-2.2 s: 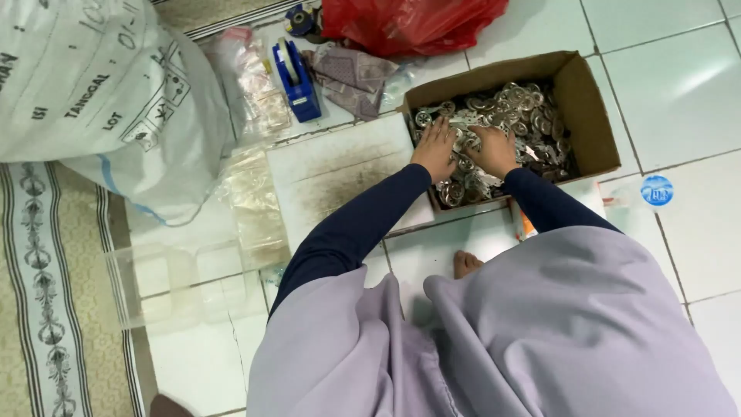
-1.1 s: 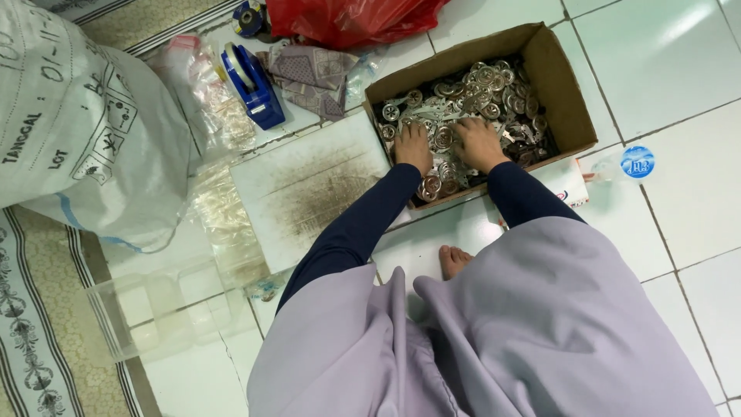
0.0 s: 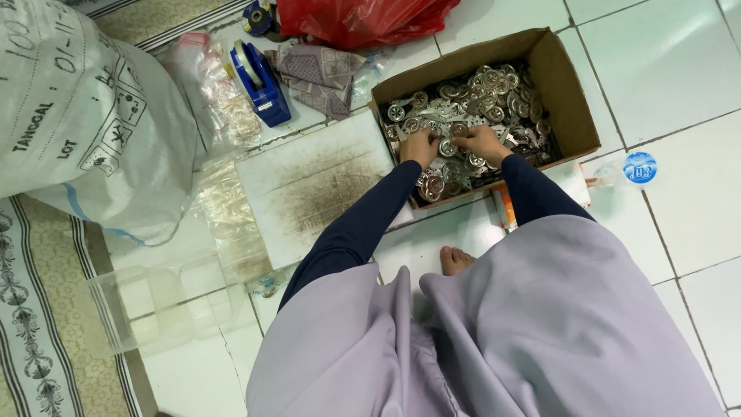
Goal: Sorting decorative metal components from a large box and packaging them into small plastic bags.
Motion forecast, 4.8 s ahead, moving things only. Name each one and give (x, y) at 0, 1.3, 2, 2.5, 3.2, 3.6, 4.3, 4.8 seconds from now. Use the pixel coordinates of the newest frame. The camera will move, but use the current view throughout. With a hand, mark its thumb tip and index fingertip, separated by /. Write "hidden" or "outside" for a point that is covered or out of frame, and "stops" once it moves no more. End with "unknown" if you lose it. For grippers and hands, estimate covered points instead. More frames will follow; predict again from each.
round silver metal ornament: hidden (364, 177) (333, 207) (325, 214) (330, 221) (324, 222) (332, 222) (332, 222)
round silver metal ornament: (448, 147) (387, 173) (359, 200) (362, 196) (358, 208) (365, 206) stops
round bronze-toned metal ornament: hidden (398, 153) (386, 192) (376, 183) (387, 188) (394, 190) stops
left hand: (436, 142)/(434, 139) (384, 178)/(378, 168) (362, 206)/(353, 205) (335, 202)/(337, 198) (339, 213)/(332, 206) (329, 209)/(313, 195) (444, 165)/(444, 160) (438, 157)/(430, 147)
right hand: (455, 140)/(455, 144) (391, 166)/(393, 170) (377, 200)/(368, 179) (368, 193)/(364, 183) (358, 198)/(360, 189) (388, 167)/(386, 148) (455, 183)/(449, 156) (469, 156)/(461, 137)

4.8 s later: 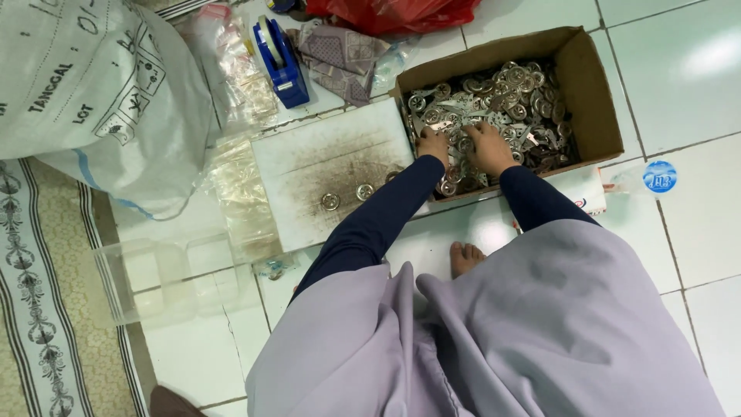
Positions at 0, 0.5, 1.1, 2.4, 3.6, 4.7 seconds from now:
round silver metal ornament: hidden hidden (441, 112) (440, 112) (374, 116) (323, 172)
round silver metal ornament: hidden hidden (465, 136) (458, 129) (405, 125) (350, 166)
round silver metal ornament: hidden hidden hidden hidden (419, 127) (361, 153)
left hand: (441, 149)/(434, 138) (441, 135)/(444, 135) (444, 119)/(445, 113) (448, 114)/(443, 114) (376, 116)/(377, 110) (331, 175)/(322, 169)
right hand: (472, 149)/(465, 129) (473, 150)/(475, 134) (460, 142)/(457, 133) (463, 132)/(463, 117) (413, 121)/(408, 119) (360, 160)/(354, 150)

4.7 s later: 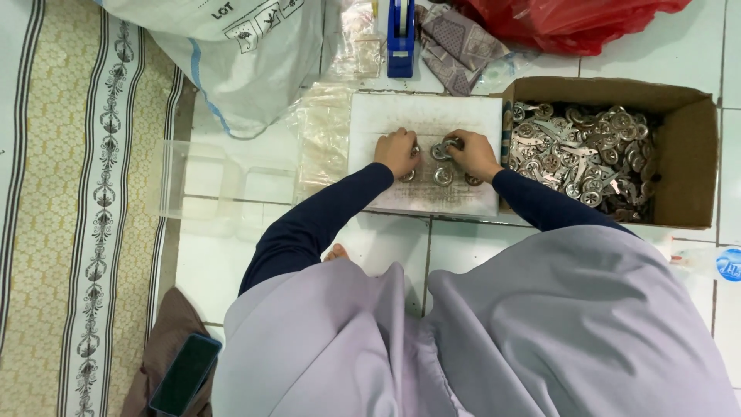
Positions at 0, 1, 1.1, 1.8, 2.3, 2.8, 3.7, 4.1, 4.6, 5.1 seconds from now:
round silver metal ornament: (454, 142) (475, 150) stops
left hand: (417, 154)/(411, 146) (441, 175)/(444, 168) (440, 172)/(443, 167) (526, 162)/(534, 145) (506, 172)/(504, 173) (511, 169)/(507, 172) (554, 139)/(544, 136) (555, 133)/(543, 131) (542, 133)/(535, 127) (545, 138)/(542, 135)
right hand: (449, 149)/(447, 138) (479, 154)/(477, 143) (477, 155)/(476, 143) (537, 112)/(537, 120) (531, 203)/(527, 175) (537, 191)/(536, 183) (569, 142)/(568, 139) (562, 143)/(562, 145) (574, 144)/(572, 146) (568, 143)/(568, 141)

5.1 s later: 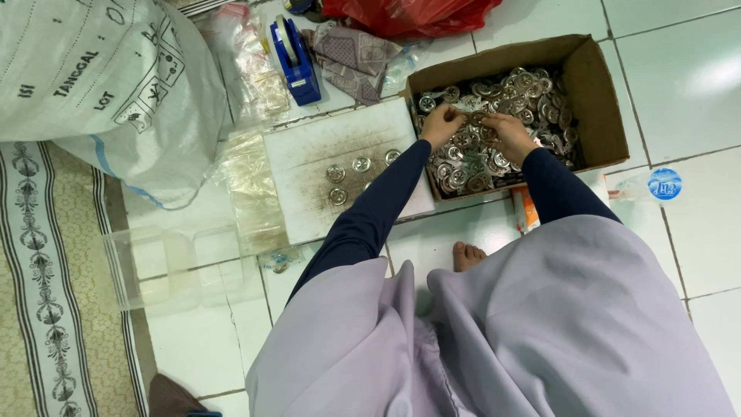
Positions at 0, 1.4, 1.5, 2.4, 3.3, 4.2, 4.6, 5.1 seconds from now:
round silver metal ornament: (453, 114) (326, 148) (325, 149) (321, 145) stops
round silver metal ornament: (476, 118) (360, 135) (360, 136) (357, 138) hidden (360, 137) stops
round silver metal ornament: hidden hidden hidden (385, 126) (383, 108) (388, 128) (381, 133) (381, 133)
round bronze-toned metal ornament: hidden hidden hidden (383, 115) (367, 121) (355, 118) (375, 111) (372, 115)
left hand: (462, 117)/(460, 115) (327, 147)/(316, 141) (328, 149)/(319, 143) (366, 166)/(368, 154) (368, 123)/(370, 114) (361, 112)/(360, 103) (380, 106)/(378, 99) (365, 146)/(362, 127)
right hand: (482, 118)/(483, 115) (359, 136)/(357, 128) (360, 138)/(355, 125) (387, 125)/(385, 112) (385, 106)/(390, 105) (390, 121)/(393, 114) (387, 107)/(387, 99) (380, 113)/(379, 102)

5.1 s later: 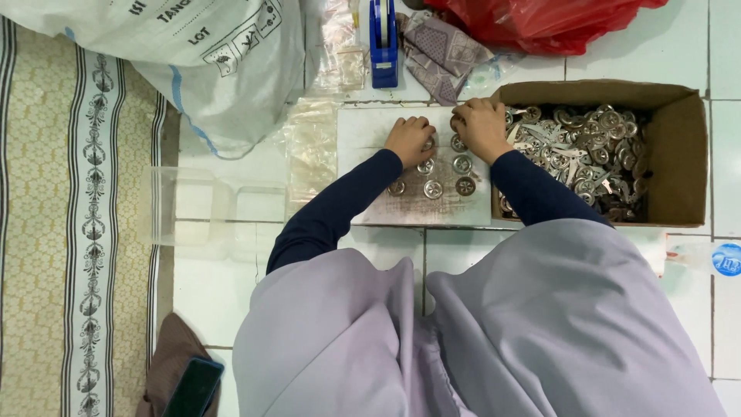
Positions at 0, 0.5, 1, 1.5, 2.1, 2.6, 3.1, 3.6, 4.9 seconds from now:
round silver metal ornament: (428, 142) (425, 140) (418, 144) (409, 150) stops
small clear plastic bag: hidden hidden hidden hidden (320, 158) (318, 185) (375, 175) (368, 129) (357, 69)
left hand: (430, 150)/(432, 131) (431, 143)/(429, 130) (425, 145)/(428, 131) (345, 155)/(339, 136) (320, 181)/(323, 179) (320, 145)/(318, 133) (367, 157)/(363, 153) (363, 101)/(360, 110) (347, 40)/(342, 45)
right hand: (455, 121)/(457, 111) (460, 138)/(453, 133) (454, 138)/(454, 122) (356, 158)/(358, 142) (338, 195)/(319, 159) (332, 157)/(330, 153) (378, 132)/(381, 149) (368, 103)/(367, 99) (451, 153)/(440, 123)

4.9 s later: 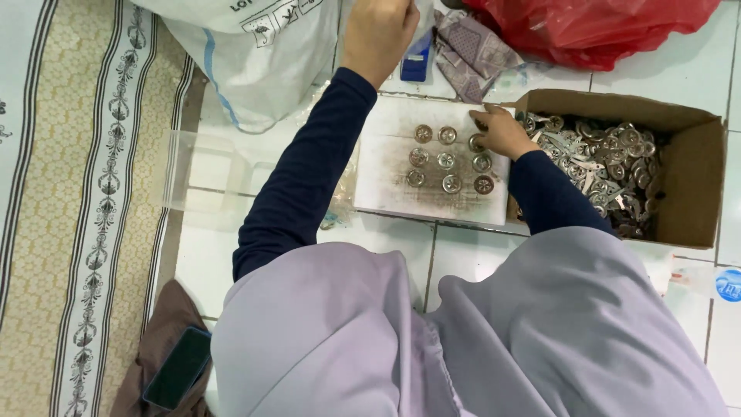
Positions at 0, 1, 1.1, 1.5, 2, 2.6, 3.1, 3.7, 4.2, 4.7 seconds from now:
round silver metal ornament: (447, 136) (447, 136) (447, 136) (447, 136) (447, 136) (447, 136) (447, 136) (450, 136) (477, 84) hidden
round silver metal ornament: (477, 142) (474, 121) (466, 123) (462, 127) hidden hidden hidden hidden hidden hidden
round bronze-toned metal ornament: (482, 122) (476, 131) (473, 136) (472, 137) (468, 124) hidden hidden hidden hidden hidden
small clear plastic bag: (415, 35) (408, 120) (407, 120) (406, 119) (416, 121) (454, 86) (407, 41) (430, 106) (428, 104) (415, 81)
left hand: (410, 3)/(405, 8) (459, 120)/(456, 118) (456, 120)/(454, 115) (454, 117)/(453, 114) (458, 109)/(455, 105) (463, 65)/(460, 62) (388, 5)/outside (455, 74)/(453, 74) (444, 88)/(443, 87) (414, 38)/(417, 32)
right hand: (478, 143)/(472, 112) (481, 119)/(484, 122) (472, 122)/(480, 127) (468, 120)/(483, 130) (473, 118)/(474, 109) (469, 95)/(468, 62) (448, 132)/(448, 95) (454, 146)/(451, 135) (482, 80)/(476, 69) (455, 83)/(465, 47)

